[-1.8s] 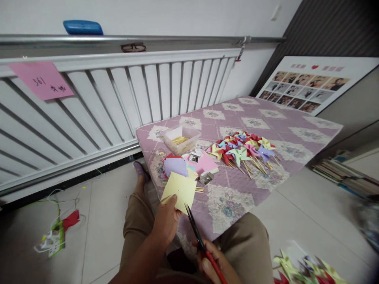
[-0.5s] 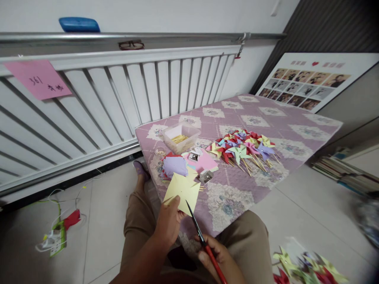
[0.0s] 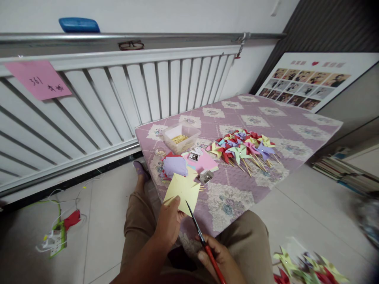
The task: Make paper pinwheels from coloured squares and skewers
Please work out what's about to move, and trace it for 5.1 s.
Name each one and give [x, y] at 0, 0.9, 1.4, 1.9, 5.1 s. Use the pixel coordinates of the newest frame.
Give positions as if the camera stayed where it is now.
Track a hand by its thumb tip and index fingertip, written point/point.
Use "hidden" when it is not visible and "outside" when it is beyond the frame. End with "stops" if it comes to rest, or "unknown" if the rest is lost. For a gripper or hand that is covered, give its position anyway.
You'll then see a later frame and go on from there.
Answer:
right hand: [196, 251]/[191, 241] [196, 251]/[191, 242] [197, 251]/[194, 245] [197, 256]/[192, 242] [203, 256]/[191, 243]

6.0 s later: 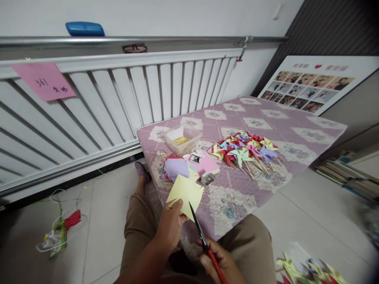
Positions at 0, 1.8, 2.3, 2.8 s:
yellow paper square: [185, 196] [207, 208] [205, 206] [200, 200]
red-handled scissors: [205, 246] [234, 186] [237, 188] [235, 190]
left hand: [183, 200]/[188, 199] [205, 210]/[198, 219] [202, 207]/[198, 215] [197, 202]/[196, 206]
right hand: [200, 253]/[194, 247] [235, 191]/[233, 184] [236, 195]/[235, 188] [220, 207]/[216, 203]

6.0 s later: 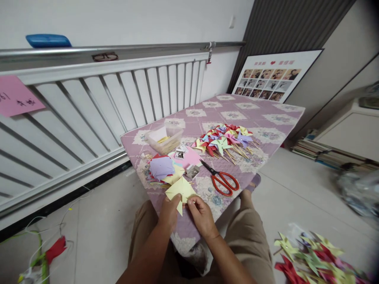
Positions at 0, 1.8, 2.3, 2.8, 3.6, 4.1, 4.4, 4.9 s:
yellow paper square: [181, 192] [183, 194] [182, 193] [182, 213] [183, 216] [187, 207] [185, 209] [184, 209]
right hand: [188, 200]/[187, 205] [190, 198]/[191, 206] [191, 199]/[191, 200] [196, 207]/[190, 205] [182, 219]/[180, 214] [187, 211]/[186, 207] [185, 213]/[183, 208] [185, 212]/[183, 207]

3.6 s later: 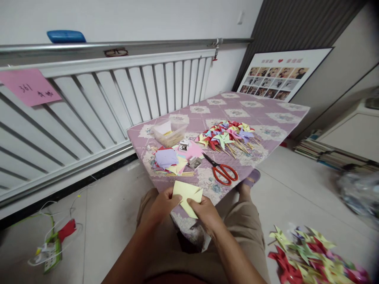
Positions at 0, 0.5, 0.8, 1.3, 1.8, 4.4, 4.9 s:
yellow paper square: [187, 197] [191, 190] [189, 190] [188, 191] [188, 191] [186, 195] [185, 196]
left hand: [180, 197]/[183, 196] [190, 202]/[190, 200] [188, 195]/[189, 196] [188, 194]/[191, 197] [188, 196]/[191, 201] [188, 201]/[192, 200] [187, 201]/[189, 211]
right hand: [186, 199]/[184, 196] [191, 192]/[190, 190] [189, 193]/[187, 190] [189, 193]/[187, 190] [189, 192]/[188, 190] [193, 201]/[194, 210] [192, 203]/[194, 211]

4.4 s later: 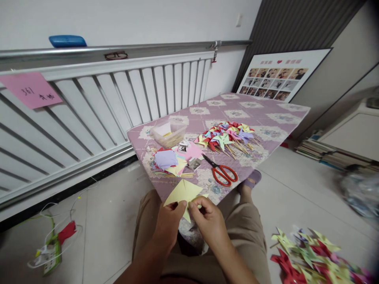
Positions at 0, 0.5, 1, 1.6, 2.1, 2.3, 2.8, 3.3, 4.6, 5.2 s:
yellow paper square: [184, 196] [183, 197] [190, 207] [190, 210] [196, 198] [198, 197] [191, 199] [183, 196] [182, 199] [186, 201]
left hand: [186, 202]/[190, 201] [185, 202]/[187, 213] [186, 212]/[188, 215] [184, 215]/[182, 224] [171, 194]/[171, 192] [178, 201]/[177, 199] [188, 203]/[190, 204] unknown
right hand: [191, 202]/[192, 211] [190, 204]/[192, 212] [197, 202]/[193, 198] [186, 214]/[182, 206] [193, 200]/[192, 197] [195, 197]/[194, 194] [188, 201]/[186, 196] [188, 202]/[186, 197] [186, 207]/[188, 216] [190, 207]/[192, 216]

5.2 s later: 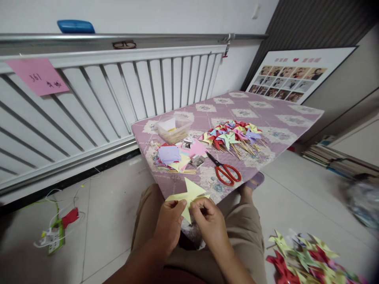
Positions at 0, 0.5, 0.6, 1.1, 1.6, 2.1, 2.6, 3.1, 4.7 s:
yellow paper square: [189, 196] [189, 198] [189, 198] [188, 197] [182, 195] [181, 196] [181, 205] [184, 213] [188, 206]
left hand: [188, 200]/[188, 201] [188, 201]/[188, 205] [188, 201]/[188, 205] [187, 201]/[186, 205] [179, 196]/[181, 200] [176, 196]/[177, 199] [177, 203]/[178, 203] [180, 209]/[184, 212] [186, 209]/[186, 212]
right hand: [193, 203]/[194, 212] [193, 205]/[194, 214] [192, 205]/[194, 214] [192, 205]/[193, 215] [190, 206]/[191, 214] [202, 201]/[202, 202] [201, 216]/[190, 206] [199, 218]/[191, 216] [192, 207]/[194, 213]

